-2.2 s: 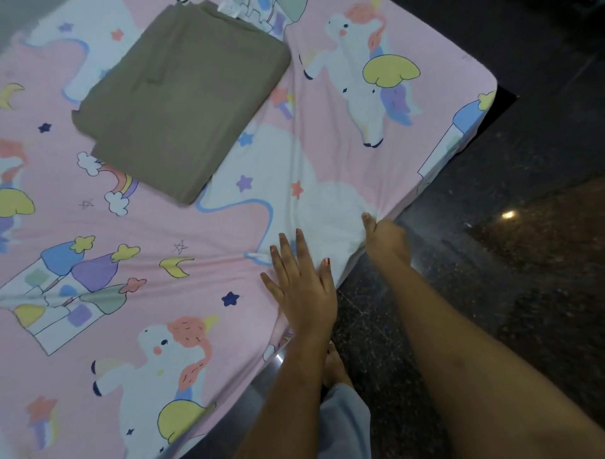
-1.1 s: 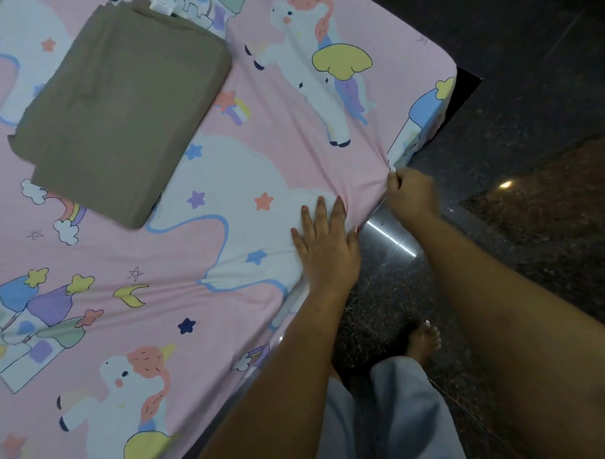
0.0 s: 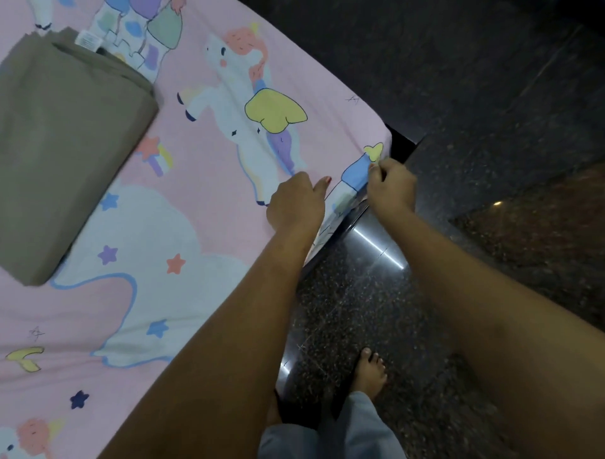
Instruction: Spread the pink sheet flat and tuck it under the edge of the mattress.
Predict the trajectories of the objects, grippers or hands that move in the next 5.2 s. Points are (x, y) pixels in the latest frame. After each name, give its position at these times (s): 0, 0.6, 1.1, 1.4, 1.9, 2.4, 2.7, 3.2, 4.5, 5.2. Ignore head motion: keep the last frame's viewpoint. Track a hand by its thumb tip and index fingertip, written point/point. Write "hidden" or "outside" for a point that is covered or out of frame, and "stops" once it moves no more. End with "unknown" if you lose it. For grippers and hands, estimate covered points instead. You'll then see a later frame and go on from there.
pink unicorn-print sheet: (151, 241) (160, 222) (184, 214) (187, 206) (187, 169) (167, 155) (149, 163) (163, 172) (85, 206) (107, 156)
left hand: (321, 173)/(304, 192) (339, 145)/(308, 154) (371, 120)/(337, 137) (358, 115)/(349, 132) (366, 104)/(367, 125) (319, 88)/(319, 101) (299, 141)/(284, 126) (333, 115)/(315, 92) (266, 112)/(237, 97) (261, 24)/(226, 30)
right hand: (377, 161)/(373, 175) (381, 131)/(388, 134) (443, 70)/(448, 82) (368, 134)/(382, 135) (389, 114)/(394, 128) (403, 81)/(413, 98) (324, 70)/(341, 78) (339, 59)/(347, 71) (232, 7)/(248, 12) outside/(257, 10)

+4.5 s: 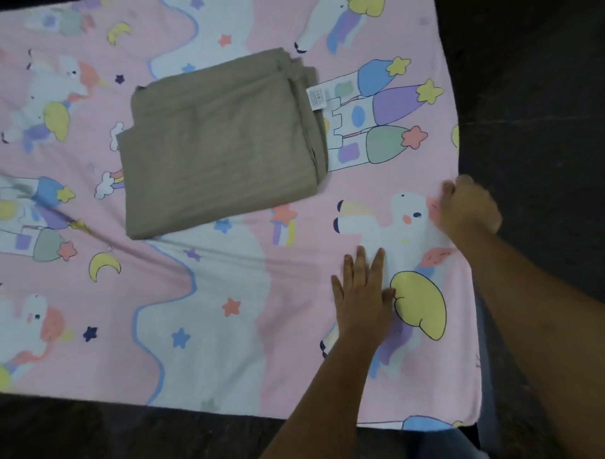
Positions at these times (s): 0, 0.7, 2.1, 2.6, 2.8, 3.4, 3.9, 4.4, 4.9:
pink unicorn-print sheet: (199, 251) (231, 242) (291, 213) (326, 206) (338, 207) (349, 191) (341, 207) (191, 57) (213, 91)
left hand: (387, 286)/(378, 249) (456, 217)/(424, 193) (444, 41)/(404, 44) (438, 15)/(411, 2) (437, 7)/outside outside outside outside outside
right hand: (448, 180)/(459, 186) (466, 173)/(468, 189) (438, 27)/(444, 51) (428, 2)/(435, 11) outside/(425, 5) outside outside outside outside

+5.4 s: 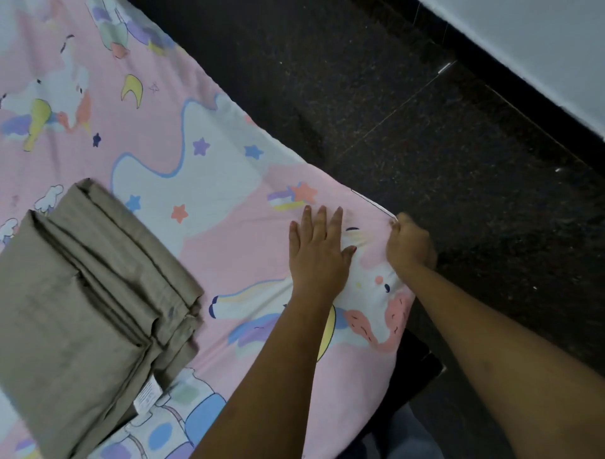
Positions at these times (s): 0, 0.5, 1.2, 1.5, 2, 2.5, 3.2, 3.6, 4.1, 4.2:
pink unicorn-print sheet: (194, 237) (203, 260) (119, 264) (119, 264) (119, 264) (119, 264) (119, 264) (119, 279) (125, 275) (131, 287)
folded olive-green cloth: (85, 317) (85, 317) (77, 321) (65, 327) outside outside outside stops
left hand: (352, 237)/(335, 201) (347, 216)/(345, 195) (54, 406)/(54, 431) (39, 405)/(26, 404) outside outside (241, 324)/(206, 311) (274, 283)/(246, 277) (307, 248)/(284, 245) (292, 240)/(273, 241)
right hand: (396, 221)/(395, 224) (374, 233)/(377, 229) (92, 326)/(149, 259) (79, 331)/(113, 277) outside outside (285, 217)/(302, 186) (285, 210)/(304, 220) (299, 215)/(313, 230) (298, 215)/(303, 229)

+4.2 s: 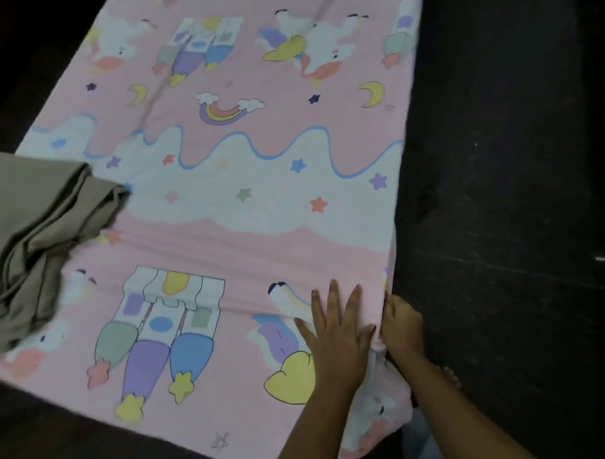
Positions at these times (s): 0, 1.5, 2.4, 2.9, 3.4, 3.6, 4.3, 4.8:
pink unicorn-print sheet: (227, 194) (268, 222) (270, 234) (258, 248) (263, 262) (267, 268) (265, 265) (262, 183)
left hand: (367, 313)/(350, 291) (357, 436)/(354, 433) (410, 363)/(377, 339) (383, 399)/(375, 388) (362, 414)/(344, 409) (360, 408)/(359, 403) (374, 403)/(376, 394) (376, 254)/(357, 241)
right hand: (384, 293)/(376, 305) (435, 307)/(434, 303) (403, 231)/(395, 231) (401, 201)/(399, 200) (408, 290)/(403, 275) (368, 381)/(358, 358) (370, 357)/(366, 351) (408, 153)/(411, 159)

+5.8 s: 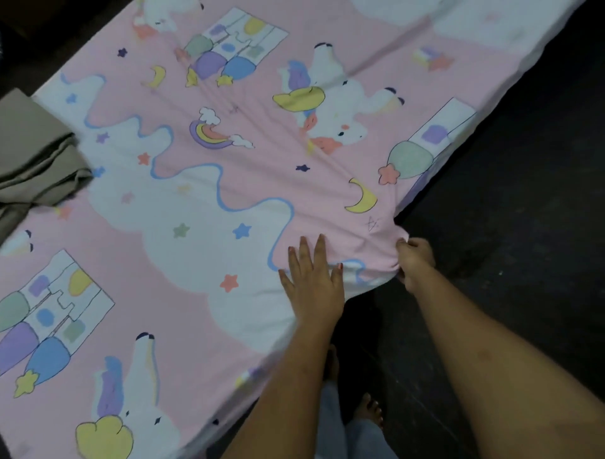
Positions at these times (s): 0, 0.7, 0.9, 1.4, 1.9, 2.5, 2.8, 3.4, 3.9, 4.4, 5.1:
pink unicorn-print sheet: (246, 180) (293, 105) (307, 95) (311, 92) (341, 72) (353, 73) (360, 68) (402, 20) outside outside outside
left hand: (337, 262)/(318, 235) (387, 179)/(371, 153) (399, 172)/(384, 146) (418, 159)/(407, 130) (456, 143)/(432, 119) (463, 139)/(459, 93) (461, 129)/(478, 70) (548, 85)/(525, 48) (559, 33)/(554, 1) (579, 4)/outside outside
right hand: (403, 238)/(403, 240) (449, 165)/(445, 167) (497, 160)/(491, 167) (478, 136)/(466, 146) (498, 110)/(491, 110) (505, 124)/(496, 134) (530, 53)/(498, 83) (590, 54)/(580, 65) (576, 3)/(549, 30) outside/(597, 7) outside

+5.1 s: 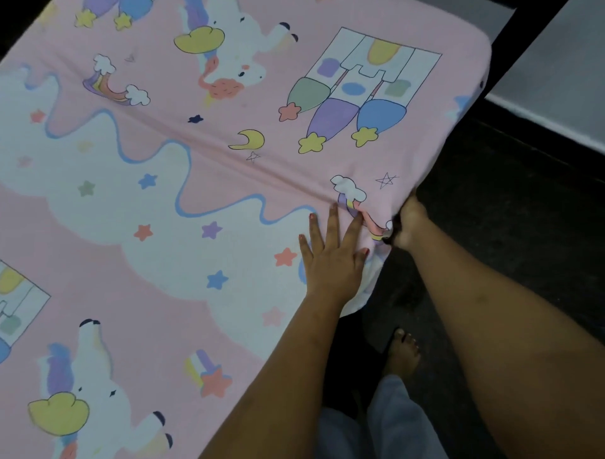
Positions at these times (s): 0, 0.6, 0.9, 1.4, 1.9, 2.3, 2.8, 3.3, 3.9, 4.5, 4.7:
pink unicorn-print sheet: (199, 213) (246, 176) (251, 172) (262, 160) (268, 140) (280, 129) (270, 81) (287, 65) (300, 63) (332, 46) (327, 58)
left hand: (367, 243)/(356, 215) (397, 214)/(390, 180) (395, 215)/(391, 181) (414, 197)/(410, 162) (434, 165)/(427, 131) (430, 117)/(413, 104) (424, 108)/(421, 106) (440, 98)/(446, 90) (462, 60)/(458, 57) (467, 89)/(475, 79) (471, 110)/(485, 87)
right hand: (402, 186)/(382, 196) (437, 155)/(413, 179) (425, 172)/(422, 164) (448, 161)/(454, 154) (464, 122)/(451, 136) (475, 122)/(464, 124) (458, 110)/(447, 120) (494, 89)/(478, 98) (469, 92)/(460, 95) (531, 67)/(531, 79) (524, 72)/(515, 95)

